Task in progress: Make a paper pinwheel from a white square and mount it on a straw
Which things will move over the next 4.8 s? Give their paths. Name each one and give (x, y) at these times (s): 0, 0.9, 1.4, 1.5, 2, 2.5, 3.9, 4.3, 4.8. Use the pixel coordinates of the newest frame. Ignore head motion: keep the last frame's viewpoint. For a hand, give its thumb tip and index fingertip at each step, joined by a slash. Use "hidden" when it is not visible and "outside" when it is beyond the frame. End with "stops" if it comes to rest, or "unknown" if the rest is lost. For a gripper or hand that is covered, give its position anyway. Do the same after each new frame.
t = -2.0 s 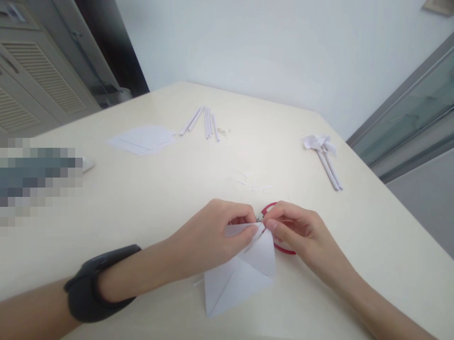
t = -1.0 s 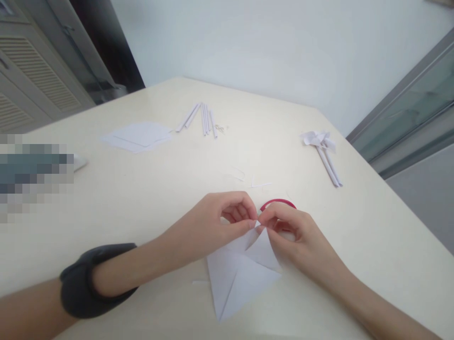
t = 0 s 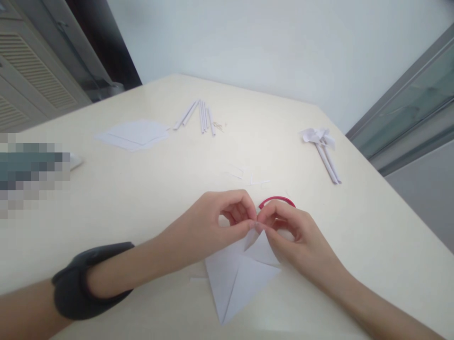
white paper square with diagonal cuts: (240, 261) (240, 260) (241, 259) (240, 259) (239, 264) (245, 266) (251, 262) (246, 261) (245, 258)
right hand: (260, 227)/(261, 234) (259, 217)/(264, 235) (255, 227)/(263, 234) (257, 224)/(263, 233) (254, 232)/(260, 233) (255, 231)/(264, 233) (259, 223)/(267, 231) (262, 218)/(266, 229) (260, 222)/(263, 231)

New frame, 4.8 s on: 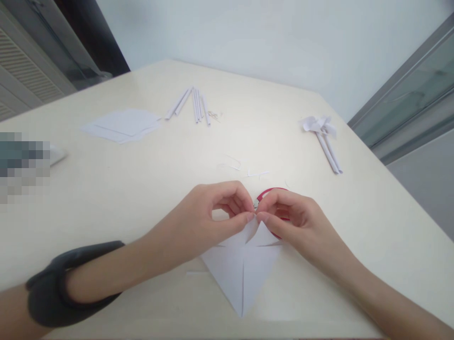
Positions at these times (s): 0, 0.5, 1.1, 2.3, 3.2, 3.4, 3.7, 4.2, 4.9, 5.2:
white paper square with diagonal cuts: (243, 252) (244, 248) (242, 244) (250, 260) (246, 261) (245, 263) (243, 265) (246, 269) (246, 251) (244, 246)
left hand: (252, 214)/(254, 221) (251, 213)/(253, 219) (244, 215)/(250, 218) (247, 230)/(256, 236) (254, 231)/(262, 232) (257, 229)/(262, 231) (255, 228)/(263, 232) (262, 237)/(268, 230) (256, 222)/(256, 221) (252, 216)/(253, 215)
right hand: (258, 214)/(261, 223) (260, 215)/(260, 222) (263, 223)/(266, 226) (264, 233)/(266, 231) (268, 242)/(271, 241) (269, 244)/(270, 242) (267, 243)/(271, 242) (270, 227)/(273, 231) (283, 211)/(272, 211) (274, 214)/(268, 207)

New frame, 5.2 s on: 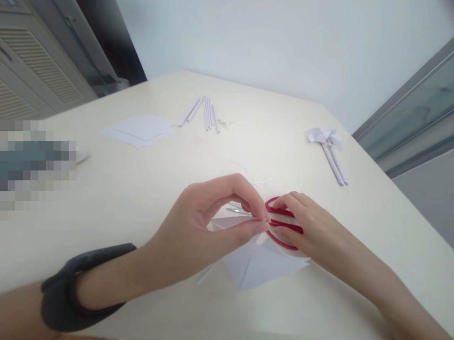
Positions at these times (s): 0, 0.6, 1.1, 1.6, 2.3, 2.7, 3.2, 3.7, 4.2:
white paper square with diagonal cuts: (255, 250) (261, 286) (254, 292) (243, 297) (244, 302) (258, 298) (252, 297) (257, 292) (255, 293)
red-handled scissors: (271, 215) (294, 192) (297, 225) (284, 226) (283, 227) (284, 228) (298, 211) (291, 224) (285, 228)
left hand: (263, 222)/(264, 222) (258, 217)/(248, 209) (263, 227)/(255, 223) (264, 223)/(254, 223) (264, 226)/(251, 221) (265, 230)/(253, 222) (265, 237)/(255, 220) (267, 226)/(256, 218) (262, 227)/(253, 221)
right hand: (280, 222)/(274, 214) (292, 204)/(292, 190) (276, 252)/(292, 210) (271, 245)/(292, 217) (273, 247)/(294, 217) (272, 252)/(295, 221) (276, 233)/(299, 210) (278, 245)/(296, 218) (271, 252)/(294, 218)

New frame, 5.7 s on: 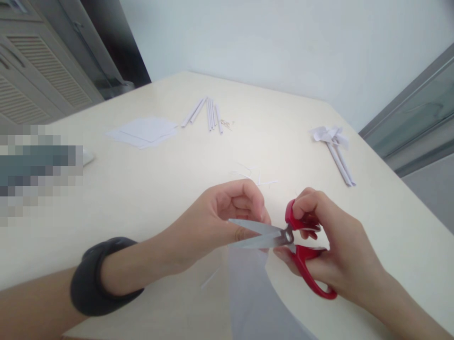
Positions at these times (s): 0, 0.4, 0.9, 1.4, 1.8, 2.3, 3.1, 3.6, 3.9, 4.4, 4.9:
white paper square with diagonal cuts: (257, 307) (259, 304) (263, 287) (247, 255) (255, 263) (259, 261) (260, 265) (261, 263) (260, 264) (255, 231) (271, 257)
red-handled scissors: (287, 237) (298, 226) (293, 204) (274, 210) (276, 214) stops
left hand: (276, 230)/(259, 222) (274, 242)/(260, 217) (276, 230)/(272, 218) (270, 221)/(267, 214) (262, 226)/(268, 213) (265, 219)/(264, 202) (264, 217)/(263, 192) (269, 227)/(269, 202) (269, 230)/(273, 211) (252, 196)/(255, 190) (263, 232)/(275, 234)
right hand: (276, 252)/(298, 230) (282, 249)/(305, 222) (283, 217)/(297, 205) (285, 217)/(280, 208) (271, 232)/(269, 222) (275, 223)/(266, 219) (272, 222)/(272, 227) (274, 217)/(275, 226) (273, 215)/(273, 223) (286, 208)/(285, 214) (282, 211)/(282, 214)

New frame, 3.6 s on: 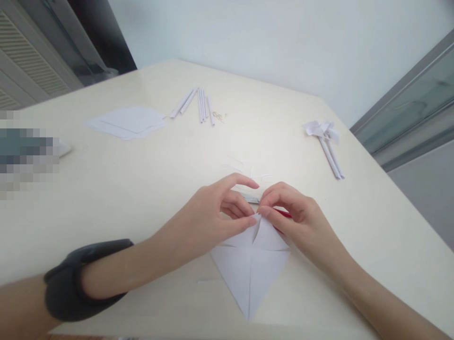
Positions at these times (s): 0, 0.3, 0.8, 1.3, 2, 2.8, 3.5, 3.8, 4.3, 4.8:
white paper square with diagonal cuts: (251, 253) (250, 254) (246, 223) (260, 247) (259, 252) (254, 268) (257, 267) (255, 264) (252, 269) (251, 266)
left hand: (260, 218)/(260, 194) (259, 221)/(264, 202) (242, 187)/(246, 182) (254, 223)/(265, 225) (261, 211)/(267, 215) (260, 216)/(264, 232) (257, 211)/(265, 225) (262, 209)/(265, 222) (258, 219)/(267, 233) (261, 217)/(269, 233)
right hand: (264, 209)/(265, 218) (263, 206)/(264, 214) (277, 199)/(276, 206) (272, 203)/(272, 205) (273, 204)/(273, 205) (266, 215)/(264, 216) (273, 214)/(261, 212) (276, 218)/(259, 212) (267, 219)/(269, 223) (269, 214)/(267, 216)

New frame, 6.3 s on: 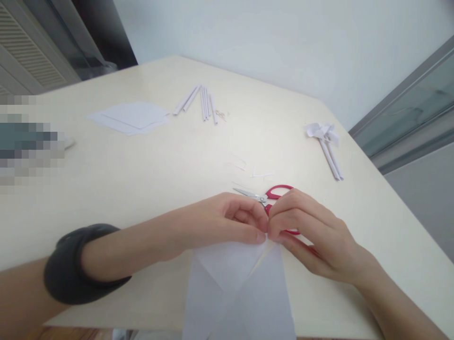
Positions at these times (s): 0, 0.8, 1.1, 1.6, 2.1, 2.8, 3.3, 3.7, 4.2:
white paper square with diagonal cuts: (238, 291) (237, 290) (241, 286) (255, 285) (261, 284) (255, 282) (248, 272) (254, 271) (250, 252)
left hand: (266, 239)/(269, 240) (266, 240)/(268, 242) (260, 231)/(265, 236) (266, 224)/(265, 228) (272, 227)/(264, 226) (265, 229)/(264, 224) (274, 219)/(274, 217) (269, 221)/(266, 223) (276, 213)/(264, 209)
right hand: (278, 234)/(273, 244) (278, 234)/(268, 245) (278, 231)/(272, 236) (275, 227)/(273, 226) (274, 228)/(273, 226) (273, 226)/(272, 227) (275, 219)/(277, 221) (277, 213)/(276, 210) (279, 206)/(276, 201)

